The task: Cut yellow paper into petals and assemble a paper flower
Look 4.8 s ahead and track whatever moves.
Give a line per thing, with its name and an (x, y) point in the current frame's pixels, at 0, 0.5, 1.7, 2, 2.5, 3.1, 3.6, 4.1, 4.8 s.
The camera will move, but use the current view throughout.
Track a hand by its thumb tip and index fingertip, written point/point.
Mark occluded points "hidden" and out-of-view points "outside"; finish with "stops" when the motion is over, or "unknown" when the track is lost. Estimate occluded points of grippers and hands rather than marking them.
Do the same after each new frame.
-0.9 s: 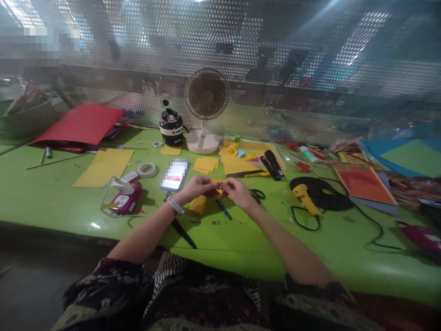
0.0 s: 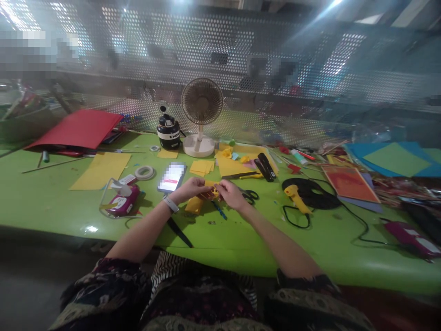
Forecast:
left hand: (214, 188)/(209, 192) (213, 180)/(212, 185) (213, 185)/(211, 188) (214, 187)/(214, 187) (215, 187)/(216, 189) (214, 187)/(214, 190) (215, 192)/(214, 197) (216, 188)/(212, 193) (212, 179)/(206, 182)
right hand: (213, 184)/(219, 191) (213, 183)/(217, 190) (215, 185)/(216, 187) (216, 182)/(219, 185) (216, 183)/(219, 187) (219, 178)/(222, 183) (214, 186)/(219, 195) (213, 185)/(218, 193) (251, 199)/(253, 196)

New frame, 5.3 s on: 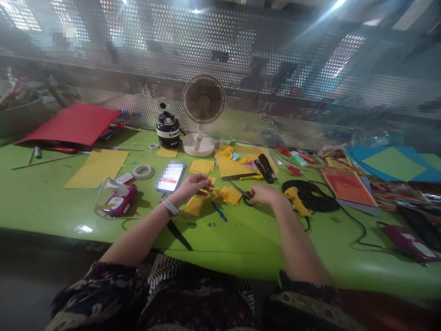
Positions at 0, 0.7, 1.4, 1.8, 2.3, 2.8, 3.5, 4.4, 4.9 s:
black-handled scissors: (243, 193) (232, 179) (217, 191) (216, 191) (216, 192) (216, 189) stops
small folded yellow paper piece: (211, 181) (210, 176) stops
left hand: (212, 181)/(208, 183) (210, 176)/(206, 178) (206, 172)/(203, 175) (204, 173)/(204, 175) (205, 173)/(205, 176) (205, 173)/(204, 176) (206, 174)/(205, 177) stops
right hand: (252, 203)/(253, 198) (233, 188)/(240, 185) (213, 194)/(221, 195) stops

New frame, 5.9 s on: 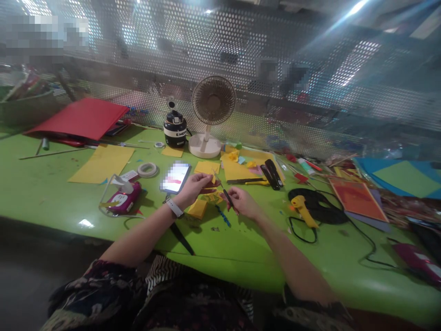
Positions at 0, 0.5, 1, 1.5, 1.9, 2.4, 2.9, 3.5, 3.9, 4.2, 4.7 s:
black-handled scissors: (227, 194) (237, 185) (250, 189) (253, 192) (253, 192) (253, 192) (253, 192) (253, 192) (253, 192) (248, 190) (247, 191)
small folded yellow paper piece: (214, 178) (212, 180) (217, 184) (219, 188) (221, 190) (219, 197) (223, 205) hidden hidden hidden hidden
small yellow paper square: hidden hidden hidden hidden hidden hidden (201, 180) (225, 188) (219, 183) (216, 183) (215, 183)
left hand: (212, 176)/(211, 180) (210, 177)/(210, 180) (211, 182)/(215, 180) (214, 186)/(217, 183) (218, 192)/(220, 182) (217, 191)/(219, 174) (208, 188)/(204, 183) (222, 192)/(219, 190) (221, 185)/(215, 188) (218, 183)/(212, 185) (217, 185)/(211, 185)
right hand: (218, 195)/(228, 198) (229, 187)/(239, 190) (246, 193)/(255, 192) (236, 188)/(237, 189) (222, 192)/(224, 195) (218, 199)/(222, 202) (224, 206)/(233, 212) (221, 195)/(224, 195) (230, 190)/(231, 191) (250, 197)/(255, 198) (250, 198)/(254, 201)

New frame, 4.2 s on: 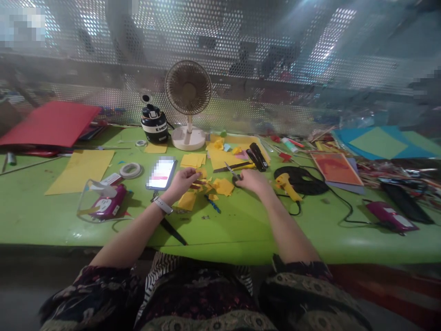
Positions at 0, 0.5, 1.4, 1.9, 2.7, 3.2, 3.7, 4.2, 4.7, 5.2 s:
black-handled scissors: (234, 176) (234, 176) (225, 170) (213, 183) stops
right hand: (238, 182)/(242, 182) (238, 183)/(242, 185) (227, 178)/(231, 175) (208, 193)/(215, 188) (209, 193)/(216, 191) (208, 190)/(218, 189) (208, 188)/(217, 189) stops

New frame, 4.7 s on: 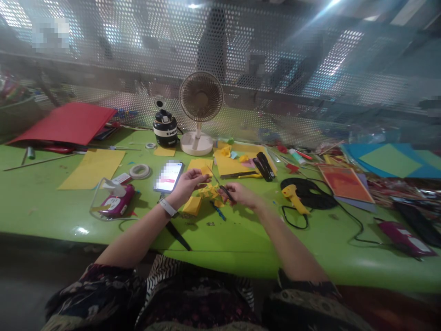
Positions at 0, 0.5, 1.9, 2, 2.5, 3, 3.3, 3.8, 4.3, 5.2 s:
black-handled scissors: (224, 189) (224, 189) (225, 189) (225, 189) (225, 190) (225, 189) (227, 190) (227, 190) (237, 178) (242, 181)
left hand: (208, 176)/(202, 175) (207, 176)/(202, 175) (209, 178)/(205, 176) (208, 177)/(204, 176) (207, 177)/(204, 175) (207, 178)/(205, 176) (207, 177)/(205, 175) (206, 176)/(205, 174) (201, 168)/(201, 170) (206, 175)/(206, 168)
right hand: (213, 193)/(221, 196) (214, 192)/(222, 195) (213, 192)/(222, 195) (213, 191)/(222, 195) (213, 192)/(222, 195) (215, 191)/(223, 195) (214, 191)/(223, 195) (213, 191)/(224, 195) (231, 183)/(241, 186) (243, 185)/(246, 185)

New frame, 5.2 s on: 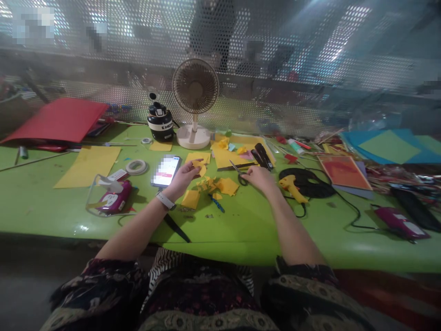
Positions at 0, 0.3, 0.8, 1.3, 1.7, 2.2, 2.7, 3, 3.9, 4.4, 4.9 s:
small yellow paper square: (200, 167) (199, 167) (199, 168) (204, 173) (211, 179) (212, 172) (214, 180) stops
left hand: (203, 168)/(204, 162) (203, 171)/(203, 163) (203, 172)/(203, 165) (208, 177)/(207, 170) (215, 186)/(217, 176) (213, 177)/(215, 167) (215, 180)/(210, 185) stops
right hand: (241, 177)/(245, 177) (216, 193)/(214, 188) (218, 198)/(216, 196) (218, 178)/(216, 179) (215, 179)/(213, 180) (215, 174)/(220, 178) (216, 177)/(221, 180) (216, 179)/(218, 175) stops

